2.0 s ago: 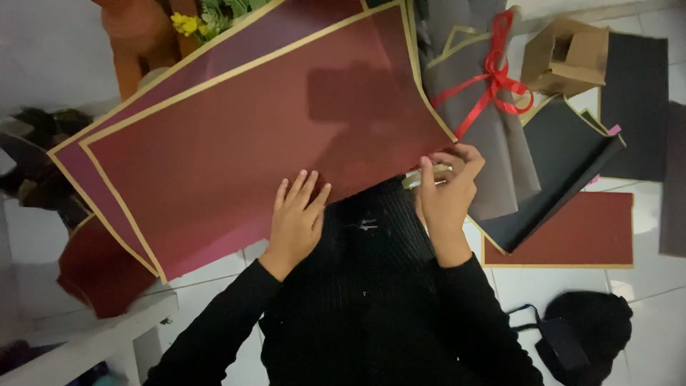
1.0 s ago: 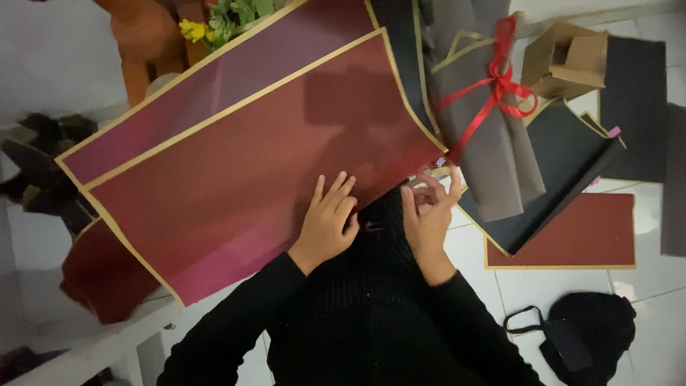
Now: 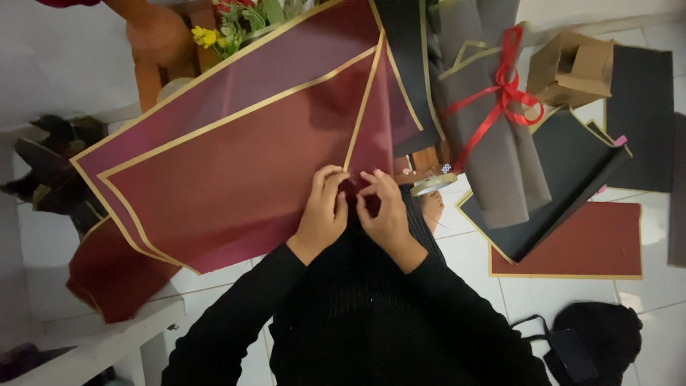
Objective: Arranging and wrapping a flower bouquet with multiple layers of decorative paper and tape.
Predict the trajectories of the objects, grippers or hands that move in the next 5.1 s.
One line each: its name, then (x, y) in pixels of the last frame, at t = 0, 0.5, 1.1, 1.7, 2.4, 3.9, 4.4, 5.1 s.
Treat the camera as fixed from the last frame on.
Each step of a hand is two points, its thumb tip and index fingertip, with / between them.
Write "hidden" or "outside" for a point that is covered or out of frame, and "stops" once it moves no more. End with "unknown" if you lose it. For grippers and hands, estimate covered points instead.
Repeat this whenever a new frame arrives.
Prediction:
maroon gold-edged wrapping sheet: (268, 172) (266, 176) (268, 174) (263, 175) (262, 175) (267, 178) (275, 163) (285, 144)
left hand: (340, 191)/(350, 175) (338, 192)/(344, 180) (333, 197)/(341, 178) (334, 205)/(342, 180) (333, 209)/(341, 182) (335, 218)/(343, 188) (283, 203)/(269, 172) (180, 215)/(165, 218)
right hand: (361, 193)/(379, 165) (353, 193)/(369, 163) (367, 182)/(361, 150) (342, 166)/(345, 160) (344, 167)/(343, 164) (380, 135)/(400, 114) (373, 143)/(388, 128) (395, 125)/(440, 94)

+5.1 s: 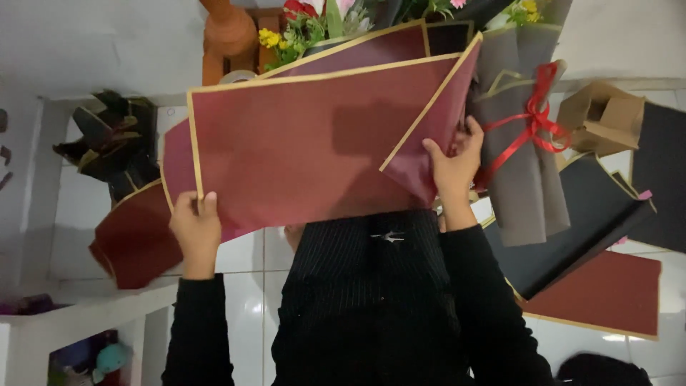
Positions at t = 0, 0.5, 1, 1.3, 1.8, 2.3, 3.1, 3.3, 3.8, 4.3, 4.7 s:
maroon gold-edged wrapping sheet: (322, 145) (345, 148) (354, 157) (352, 154) (349, 154) (350, 153) (351, 154) (352, 154) (350, 151) stops
left hand: (215, 195)/(201, 195) (292, 179)/(283, 190) (314, 183)/(305, 177) (309, 207)/(311, 186) (302, 209)/(306, 186) (281, 182)/(265, 150) (316, 221)/(318, 185) (313, 218)/(317, 184) (319, 218)/(323, 185) stops
right hand: (424, 142)/(470, 119) (340, 219)/(344, 182) (327, 229)/(322, 192) (328, 226)/(327, 188) (320, 238)/(312, 201) (323, 238)/(309, 201) (326, 234)/(315, 197) (326, 234)/(316, 197) (383, 225)/(381, 204) (451, 209)/(464, 199) (447, 197)/(455, 193)

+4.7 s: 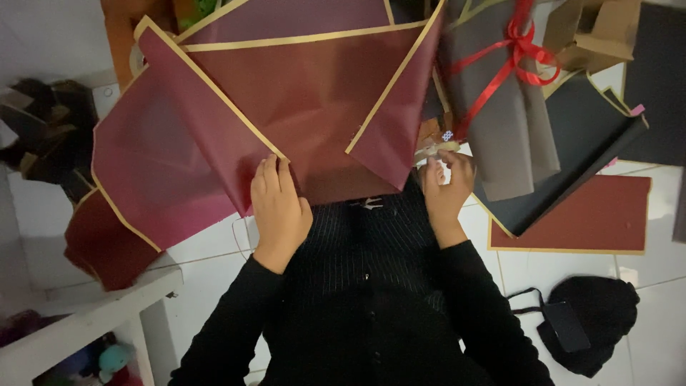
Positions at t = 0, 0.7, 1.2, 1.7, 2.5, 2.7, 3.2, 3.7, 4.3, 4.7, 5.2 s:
clear tape roll: (437, 151) (437, 155) (431, 172) (355, 199) (308, 213) (310, 216) (313, 219) (312, 227) stops
small black-handled scissors: (375, 203) (375, 203) (375, 203) (375, 203) (375, 203) (375, 203) (375, 203) (375, 203) (370, 206) (374, 208) (380, 222)
left hand: (294, 199)/(287, 160) (298, 200)/(290, 161) (301, 200)/(289, 160) (301, 182)/(294, 168) (301, 192)/(295, 174) (298, 193)/(300, 177) (303, 196)/(306, 185) (301, 206)/(308, 195) stops
right hand: (430, 156)/(438, 151) (440, 153)/(442, 163) (433, 172)/(444, 180) (377, 182)/(380, 180) (296, 181)/(298, 179) (298, 181)/(299, 176) (314, 178)/(316, 178) (348, 161)/(339, 156) (375, 225)/(375, 218) (389, 214)/(385, 208) (389, 251)/(375, 215)

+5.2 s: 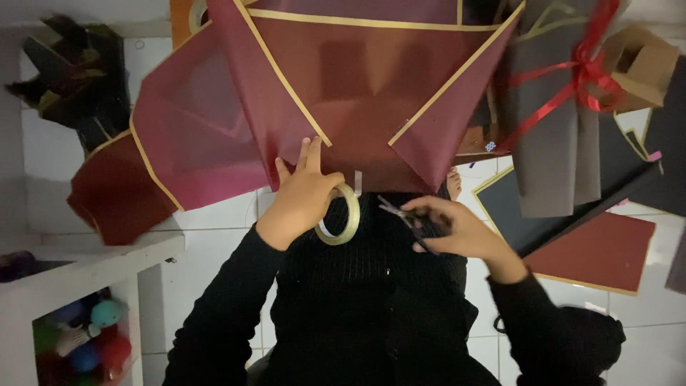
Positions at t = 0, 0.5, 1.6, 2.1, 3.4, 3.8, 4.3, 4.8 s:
clear tape roll: (337, 214) (338, 217) (335, 218) (335, 216) (336, 221) (335, 223) (439, 230) (499, 216)
small black-handled scissors: (409, 219) (384, 208) (405, 215) (422, 224) hidden hidden (442, 215) (442, 215)
cut piece of clear tape: hidden hidden (382, 193) (403, 205) hidden hidden (407, 204) (407, 204)
left hand: (334, 191)/(341, 185) (334, 192)/(341, 187) (336, 196)/(340, 191) (336, 192)/(341, 190) (325, 194)/(337, 189) (329, 202)/(337, 191) (339, 216)/(341, 178) (339, 214)/(339, 191)
right hand: (415, 248)/(405, 210) (389, 225)/(378, 197) (421, 229)/(406, 205) (441, 244)/(434, 227) (352, 198)/(358, 196) (360, 190)/(360, 189) (460, 228)/(465, 216) (533, 229)/(539, 218)

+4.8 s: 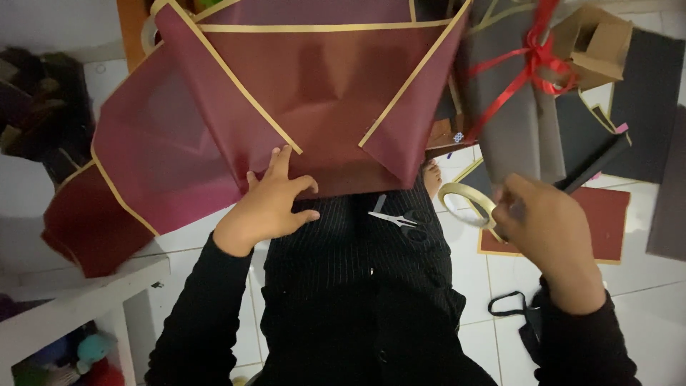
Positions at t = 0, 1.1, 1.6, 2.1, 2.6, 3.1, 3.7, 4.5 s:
clear tape roll: (469, 206) (462, 189) (447, 180) (432, 177) (436, 173) stops
right hand: (502, 217)/(506, 206) (493, 183)/(494, 174) (472, 171)/(470, 168) (451, 144)/(454, 142) (442, 133)/(445, 139) (455, 155)/(442, 147) (385, 202)/(391, 187) (387, 207)/(388, 205)

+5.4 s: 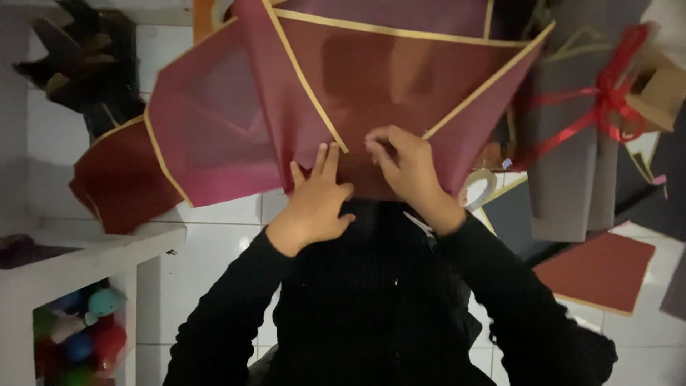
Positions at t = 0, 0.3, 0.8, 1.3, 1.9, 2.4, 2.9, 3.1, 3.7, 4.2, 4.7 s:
maroon gold-edged wrapping sheet: (384, 107) (381, 100) (382, 101) (383, 103) (379, 100) stops
cut piece of clear tape: (371, 144) (344, 135) (345, 136) (343, 129) (323, 108) (315, 106) (313, 114) (316, 116) (317, 116) (319, 119) (315, 112)
left hand: (348, 221)/(343, 202) (349, 218)/(345, 194) (348, 207)/(346, 187) stops
right hand: (366, 146)/(367, 141) (349, 131)/(348, 126) (349, 134)/(348, 130) (349, 128)/(347, 123) (332, 109)/(328, 102) (324, 106)/(321, 101) (321, 119)/(319, 112) (324, 123)/(321, 116) (330, 127)/(325, 120) (346, 144)/(331, 132) (328, 131)/(320, 116)

